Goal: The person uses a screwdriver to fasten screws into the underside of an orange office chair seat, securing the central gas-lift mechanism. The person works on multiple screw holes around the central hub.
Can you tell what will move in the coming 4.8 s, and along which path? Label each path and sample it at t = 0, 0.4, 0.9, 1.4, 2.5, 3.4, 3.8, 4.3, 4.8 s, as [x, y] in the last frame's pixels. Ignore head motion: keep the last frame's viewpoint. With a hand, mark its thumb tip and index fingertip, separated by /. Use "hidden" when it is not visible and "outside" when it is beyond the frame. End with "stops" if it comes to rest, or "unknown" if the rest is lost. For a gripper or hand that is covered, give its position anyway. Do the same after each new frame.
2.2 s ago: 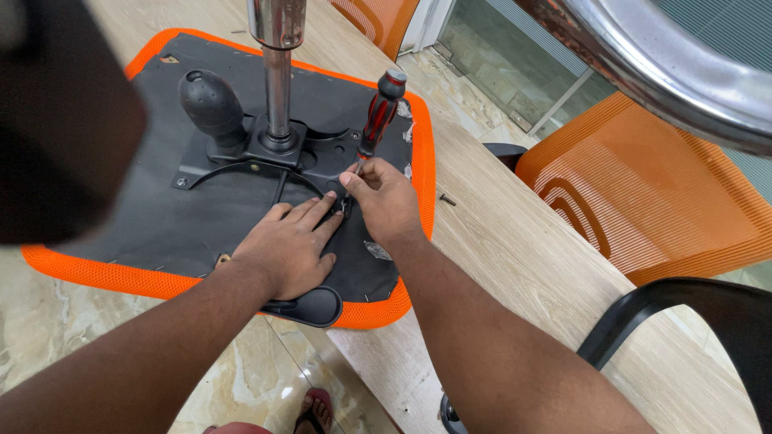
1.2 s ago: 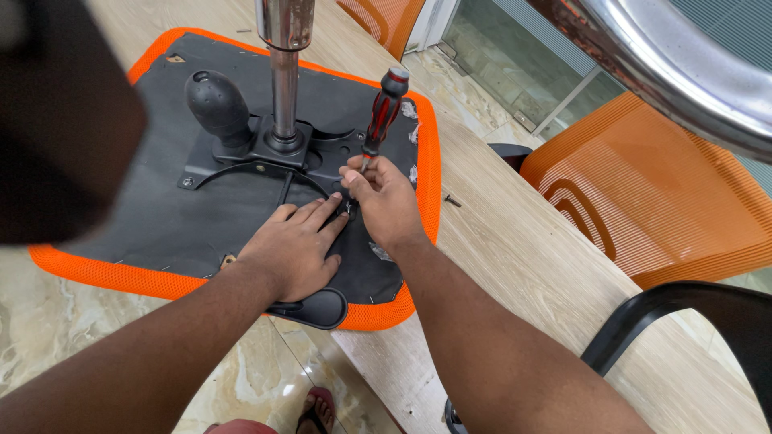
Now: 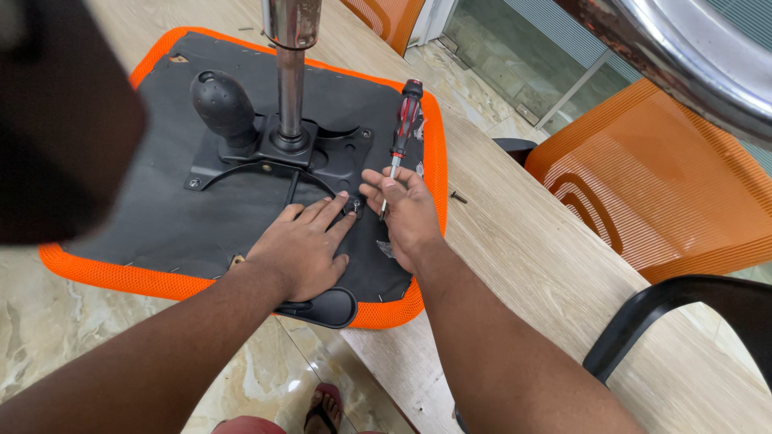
red and black screwdriver: [399, 143] [393, 130] [391, 135] [377, 139] [384, 139] [389, 143] [392, 142] [384, 143] [378, 137]
right hand: [388, 179]/[385, 171] [371, 168]/[373, 161] [368, 171]/[368, 166] [358, 178]/[359, 162] [366, 175]/[360, 164] [367, 180]/[361, 168] [368, 179]/[366, 167] [362, 180]/[357, 168] [365, 178]/[356, 168]

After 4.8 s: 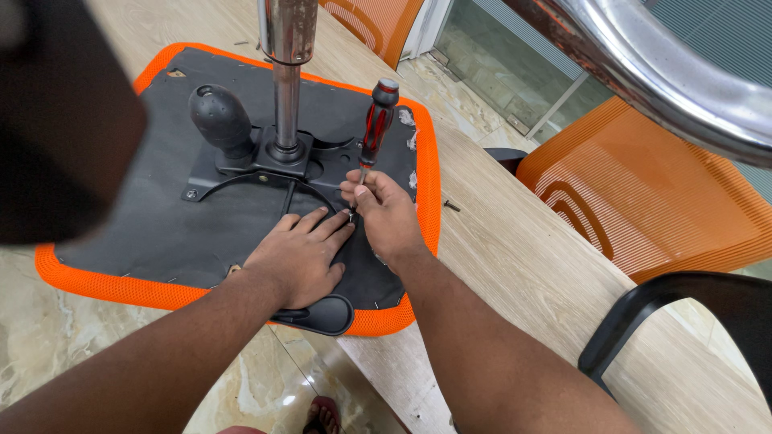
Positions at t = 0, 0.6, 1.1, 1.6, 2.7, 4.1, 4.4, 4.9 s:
red and black screwdriver: [370, 146] [379, 154] [384, 154] [373, 145] [370, 146] [377, 150] [378, 147] [366, 150]

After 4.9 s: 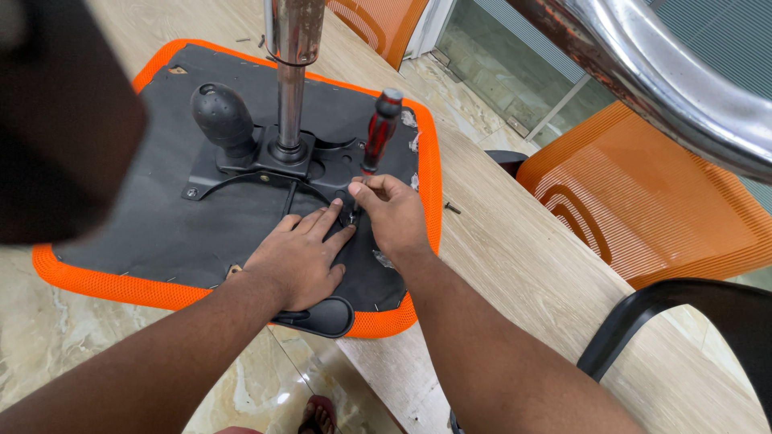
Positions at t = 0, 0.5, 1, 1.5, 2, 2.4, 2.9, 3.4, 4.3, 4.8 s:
red and black screwdriver: [373, 153] [375, 162] [376, 155] [355, 185] [358, 199] [377, 201] [371, 206] stops
left hand: [341, 268]/[346, 226] [341, 268]/[346, 227] [342, 269]/[347, 226] [341, 267]/[347, 226] [341, 267]/[348, 224] [340, 265]/[347, 224] [338, 262]/[345, 224] [347, 238]/[343, 204] [353, 226]/[350, 214] [354, 232]/[354, 212]
right hand: [353, 185]/[355, 183] [348, 187]/[348, 190] [349, 185]/[353, 183] [369, 203]/[370, 198] [374, 220]/[368, 201] [354, 233]/[353, 202] [363, 233]/[347, 205] [380, 229]/[383, 204] [384, 217]/[379, 209] [383, 213]/[379, 211]

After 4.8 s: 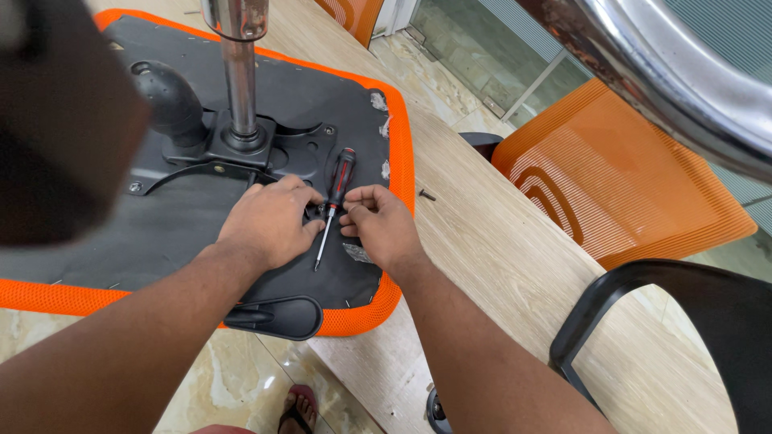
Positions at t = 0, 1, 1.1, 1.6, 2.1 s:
left hand: [319, 226]/[318, 204] [316, 218]/[322, 194] [314, 219]/[319, 197] [308, 240]/[320, 189] [307, 240]/[317, 185]
right hand: [350, 204]/[346, 201] [329, 229]/[351, 207] [329, 226]/[352, 205] [333, 217]/[356, 199] [333, 213]/[352, 193]

